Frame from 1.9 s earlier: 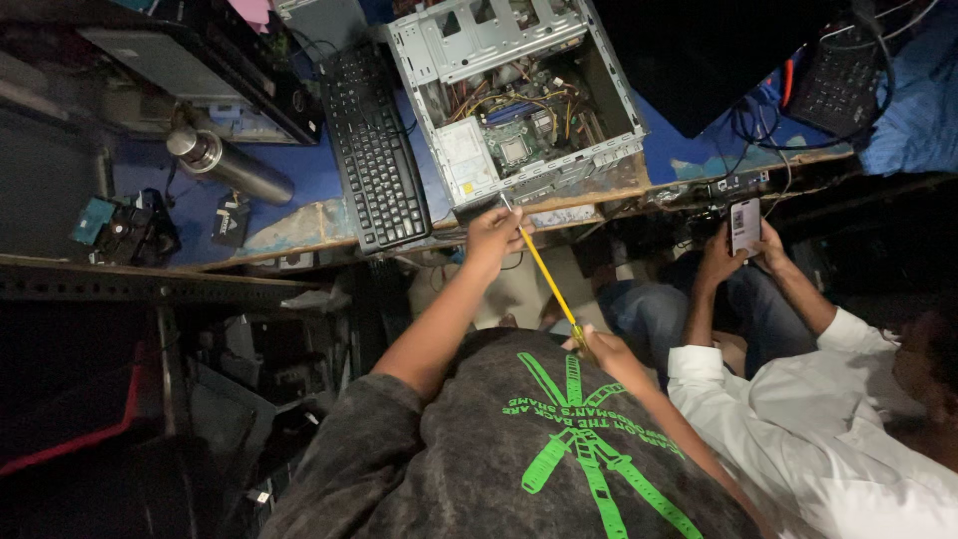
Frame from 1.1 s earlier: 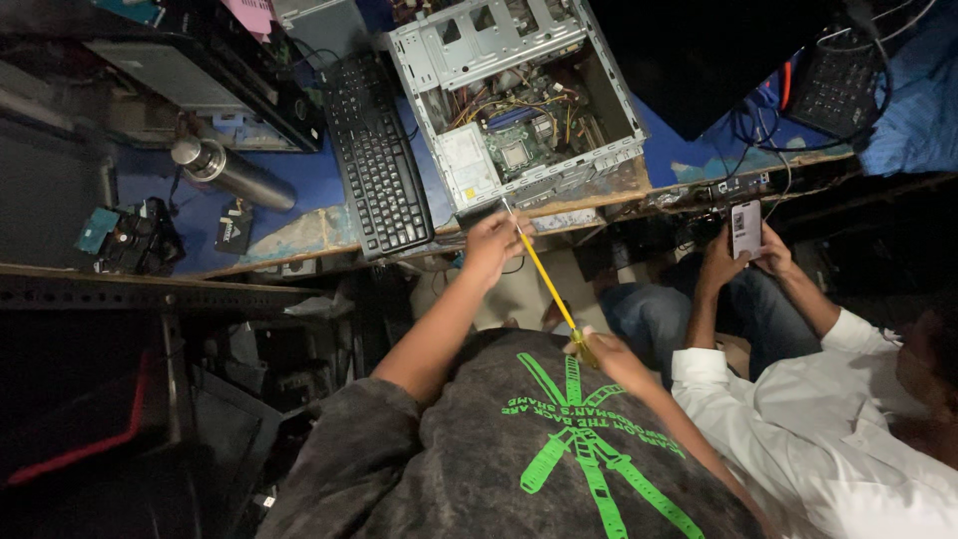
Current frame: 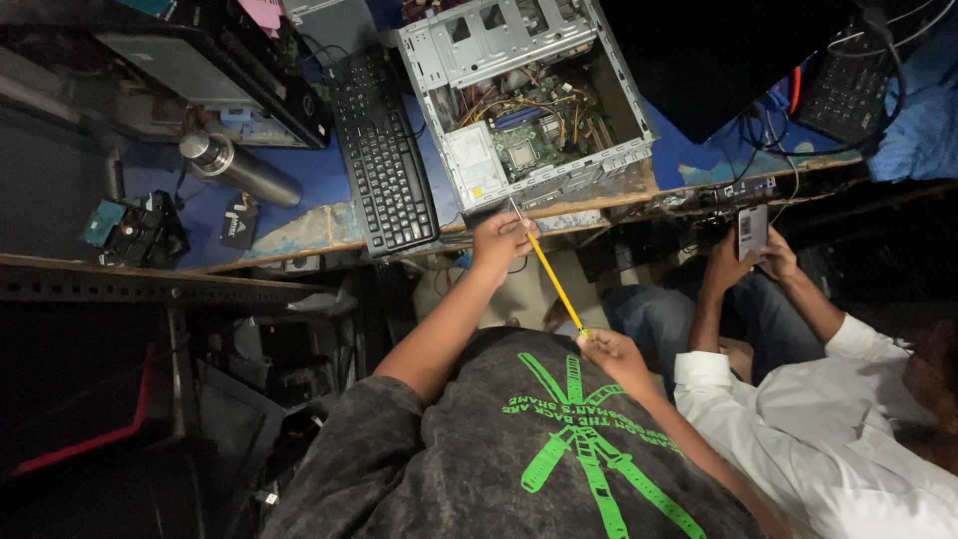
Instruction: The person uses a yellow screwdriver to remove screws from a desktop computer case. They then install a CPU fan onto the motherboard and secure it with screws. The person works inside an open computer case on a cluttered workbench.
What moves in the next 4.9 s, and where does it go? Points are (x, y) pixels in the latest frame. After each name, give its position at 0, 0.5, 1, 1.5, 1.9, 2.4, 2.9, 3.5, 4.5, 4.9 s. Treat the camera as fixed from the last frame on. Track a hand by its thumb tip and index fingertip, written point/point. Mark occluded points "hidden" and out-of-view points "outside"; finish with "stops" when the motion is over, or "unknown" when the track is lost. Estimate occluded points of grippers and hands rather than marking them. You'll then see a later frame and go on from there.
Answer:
long yellow screwdriver: (554, 280) (558, 280) (566, 301) (578, 299) (571, 291) (542, 276) (541, 283) (535, 288) (530, 301) (525, 299)
small metal screw: hidden hidden hidden hidden hidden (451, 198) (455, 206) (449, 215) (451, 232) (450, 230)
left hand: (527, 222)/(527, 216) (530, 225)/(531, 215) (372, 197)/(373, 194) (363, 193)/(368, 193) (383, 178)/(377, 178) (442, 208)/(441, 196) (450, 213)/(447, 202) (448, 225)/(444, 212) (448, 240)/(441, 234) (443, 234)/(447, 224)
right hand: (580, 341)/(577, 350) (588, 339)/(573, 344) (602, 351)/(597, 348) (615, 349)/(603, 349) (611, 345)/(601, 343) (586, 326)/(581, 318) (588, 335)/(580, 334) (596, 335)/(578, 343) (589, 344)/(575, 357) (582, 342)/(577, 353)

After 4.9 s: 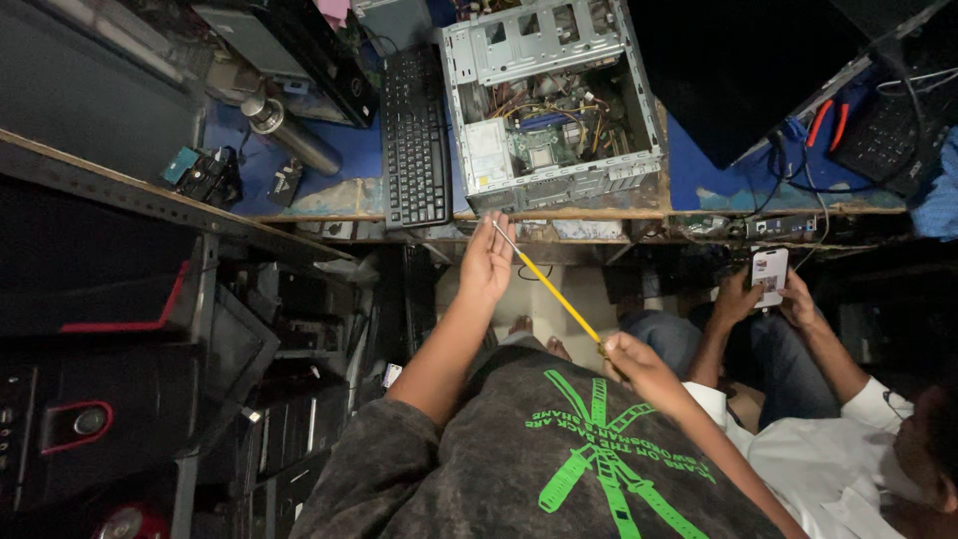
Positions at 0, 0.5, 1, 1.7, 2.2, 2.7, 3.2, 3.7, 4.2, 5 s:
long yellow screwdriver: (557, 295) (529, 295) (519, 302) (517, 299) (512, 291) stops
left hand: (486, 222)/(491, 214) (484, 215)/(489, 209) (487, 211)/(490, 207) (488, 211)/(492, 210) (502, 258)/(512, 253) (515, 248)/(512, 251) (509, 254)/(510, 248) (506, 254)/(506, 248) (507, 259)/(508, 250) (513, 263)/(504, 255)
right hand: (608, 344)/(601, 356) (558, 339)/(549, 356) (533, 344)/(530, 356) (534, 341)/(524, 353) (527, 332)/(516, 345) (519, 360)/(514, 341) (519, 353)/(512, 334) (520, 349)/(510, 341) (519, 341)/(508, 334) (518, 352)/(511, 333)

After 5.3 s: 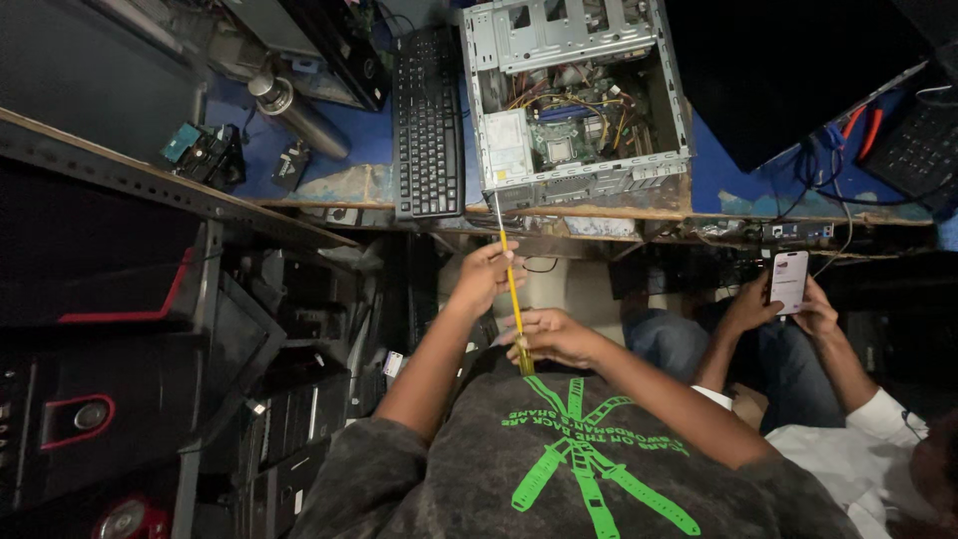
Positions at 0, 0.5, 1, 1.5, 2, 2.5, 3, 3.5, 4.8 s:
long yellow screwdriver: (513, 287) (511, 289) (515, 287) (567, 291) (641, 301) (617, 297) (573, 308) (568, 318) (546, 315)
left hand: (510, 254)/(516, 247) (512, 254)/(512, 251) (517, 257)/(507, 259) (464, 242)/(462, 239) (438, 196)/(436, 195) (444, 206)/(440, 195) (492, 243)/(495, 230) (496, 255)/(499, 241) (492, 243)/(494, 239)
right hand: (524, 341)/(505, 326) (512, 350)/(516, 339) (518, 346)/(517, 342) (583, 345)/(587, 326) (635, 363)/(649, 341) (630, 349)/(638, 326) (607, 362)/(611, 346) (605, 373)/(610, 361) (580, 361)/(571, 364)

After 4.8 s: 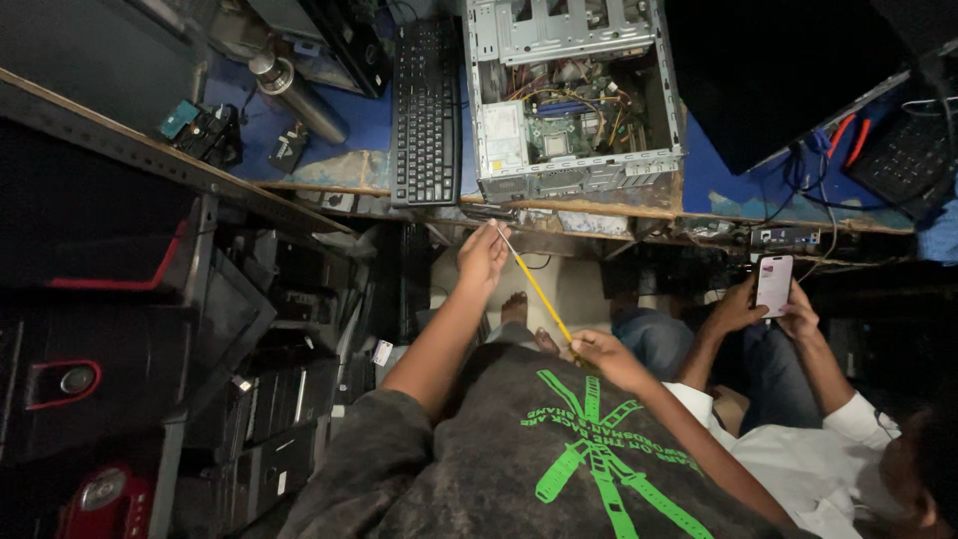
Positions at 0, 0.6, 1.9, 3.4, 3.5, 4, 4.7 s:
long yellow screwdriver: (543, 298) (515, 283) stops
small metal screw: (494, 223) (502, 206) hidden hidden hidden hidden hidden
left hand: (493, 224)/(495, 221) (500, 198)/(504, 197) (510, 233)/(516, 233) (521, 262)/(513, 260) stops
right hand: (575, 343)/(566, 346) (514, 335)/(518, 336) (518, 325)/(505, 319) (518, 332)/(518, 331) (514, 337)/(522, 326) (517, 331)/(517, 319) (512, 320)/(506, 315)

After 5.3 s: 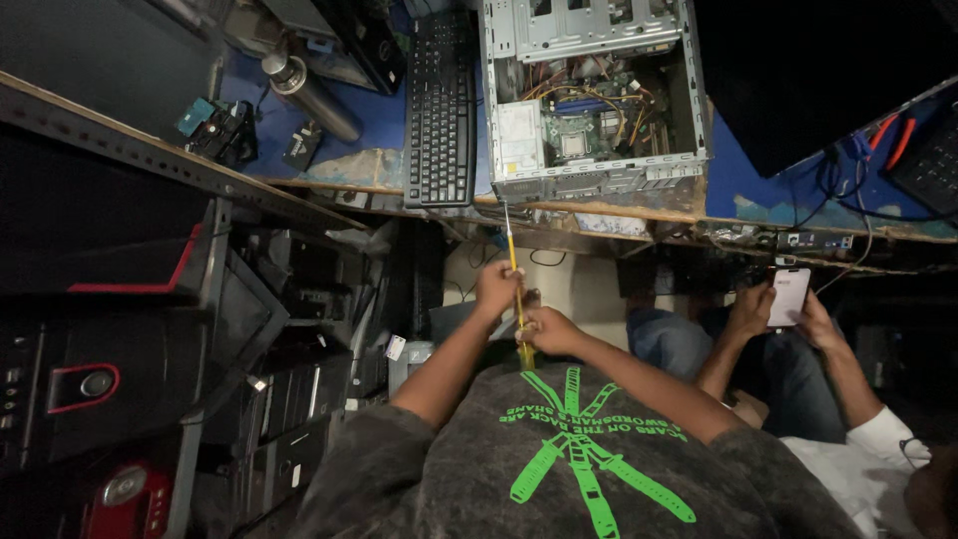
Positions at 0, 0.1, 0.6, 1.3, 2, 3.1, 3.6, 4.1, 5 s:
long yellow screwdriver: (518, 287) (514, 287) (519, 290) (516, 286) (518, 286) (519, 283) (442, 262) (512, 175) (539, 120)
left hand: (524, 268)/(526, 270) (518, 267)/(522, 269) (525, 274)/(520, 278) (522, 267)/(519, 273) (522, 271)/(518, 277) (525, 254)/(527, 260) (434, 244)/(440, 240) (503, 144)/(509, 133) (543, 88)/(534, 48)
right hand: (512, 335)/(510, 331) (518, 332)/(509, 328) (515, 346)/(526, 330) (513, 338)/(524, 329) (520, 334)/(516, 337) (510, 327)/(514, 335) (543, 283)/(544, 273) (641, 174)/(649, 158) outside

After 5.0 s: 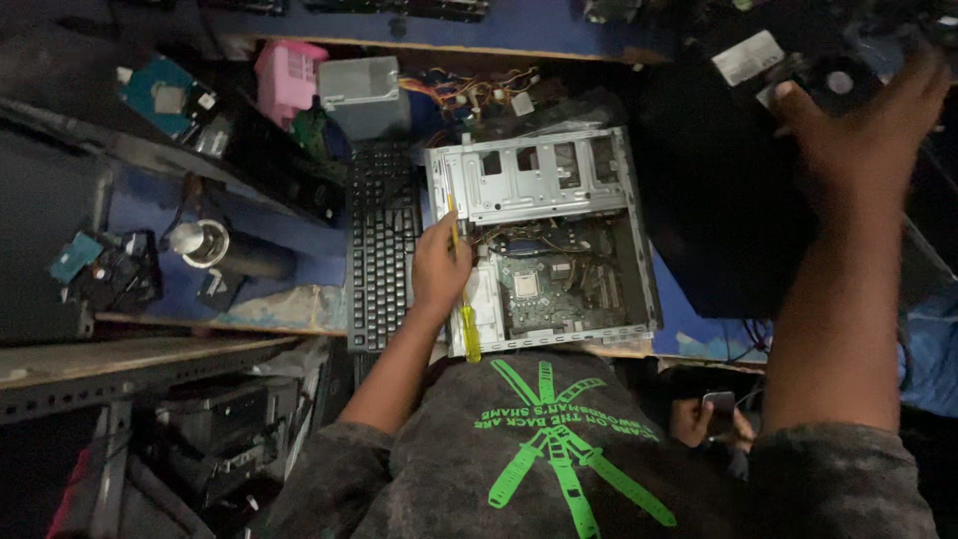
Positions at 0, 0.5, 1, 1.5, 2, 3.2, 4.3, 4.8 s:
long yellow screwdriver: (460, 269) (457, 261) (456, 264) (454, 263) (442, 261) (441, 242) stops
black CPU fan: (828, 85) (828, 85) (828, 85) (828, 85) (802, 103) (535, 274) (513, 296) (511, 316)
left hand: (462, 241)/(452, 210) (459, 248)/(454, 227) (459, 252)/(454, 229) (458, 248)/(452, 224) (446, 249)/(436, 225) (538, 289)/(541, 249) (512, 303)/(520, 269) (510, 306)/(516, 290)
right hand: (801, 113)/(917, 48) (692, 393)/(707, 356) (682, 435)/(686, 391) (711, 394)/(718, 362) (774, 136)/(797, 99) (542, 308)/(560, 238) (568, 301)/(565, 286) (566, 327)/(559, 310)

